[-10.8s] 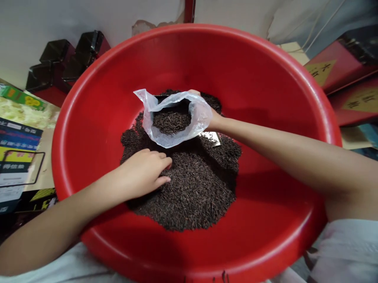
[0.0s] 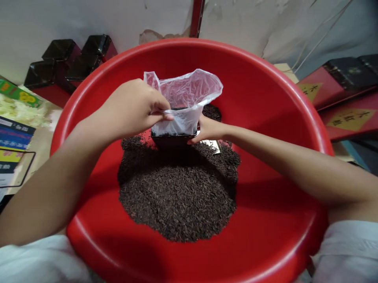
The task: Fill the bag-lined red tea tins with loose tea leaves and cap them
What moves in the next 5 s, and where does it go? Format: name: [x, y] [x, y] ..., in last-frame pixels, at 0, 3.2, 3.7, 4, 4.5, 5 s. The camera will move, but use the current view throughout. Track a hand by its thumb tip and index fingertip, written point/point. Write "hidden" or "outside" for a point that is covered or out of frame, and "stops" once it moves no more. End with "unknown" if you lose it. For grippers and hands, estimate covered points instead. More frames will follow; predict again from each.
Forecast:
red tea tin: [175, 132] [189, 131] [178, 136] [178, 135] [181, 138] [178, 140]
clear plastic liner bag: [182, 101] [193, 102] [177, 100] [180, 102] [190, 118] [189, 128]
left hand: [173, 120]/[163, 121] [172, 146]/[177, 136] [159, 143]/[167, 135] unknown
right hand: [187, 143]/[183, 110] [245, 100]/[236, 101] [201, 137]/[196, 119] [192, 133]/[190, 110] [189, 125]/[188, 126] [197, 149]/[191, 133]

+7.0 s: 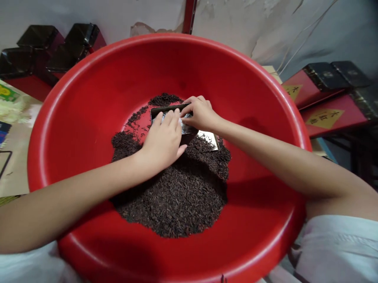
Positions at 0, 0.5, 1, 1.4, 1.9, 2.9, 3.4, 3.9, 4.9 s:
clear plastic liner bag: [182, 123] [183, 120] [183, 122] [182, 120] [182, 120] [179, 119] [172, 124] hidden hidden
black and gold tin lid: [207, 140] [207, 140] [208, 126] [208, 117] [230, 97] [214, 92] [185, 104] [172, 119] [173, 118]
left hand: [181, 140]/[180, 121] [182, 139]/[181, 115] [182, 139]/[178, 118] [184, 140]/[174, 128] [184, 138]/[176, 125] [179, 116]/[179, 103] [183, 89]/[183, 114] [161, 113]/[159, 116] [164, 142]/[171, 98]
right hand: [181, 119]/[180, 120] [206, 94]/[200, 89] unknown

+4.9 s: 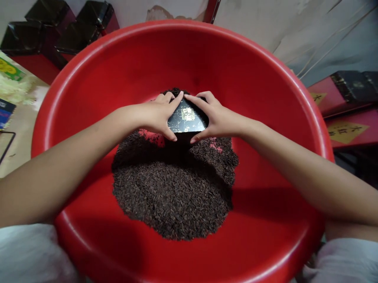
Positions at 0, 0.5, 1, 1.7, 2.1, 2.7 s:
red tea tin: [185, 130] [185, 129] [187, 131] [183, 136] [183, 148] [188, 142]
black and gold tin lid: [187, 116] [186, 116] [188, 118] [184, 127] [184, 141] [189, 132]
left hand: [173, 140]/[185, 93] [177, 93]/[180, 98] [181, 99]/[179, 101] [191, 102]/[182, 110] [198, 117]/[186, 130] [199, 124]/[195, 108]
right hand: [192, 145]/[182, 98] [200, 93]/[187, 107] [202, 92]/[196, 109] [194, 105]/[188, 113] [198, 103]/[187, 123] [199, 98]/[196, 116]

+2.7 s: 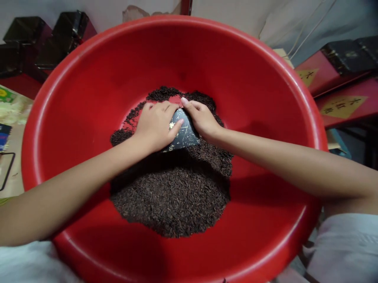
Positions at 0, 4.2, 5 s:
red tea tin: [176, 140] outside outside
black and gold tin lid: [176, 130] outside outside
left hand: [184, 121]/[179, 105] outside [49, 190]/[63, 176]
right hand: [178, 95]/[180, 113] [310, 141]/[301, 139] [258, 188]/[241, 172]

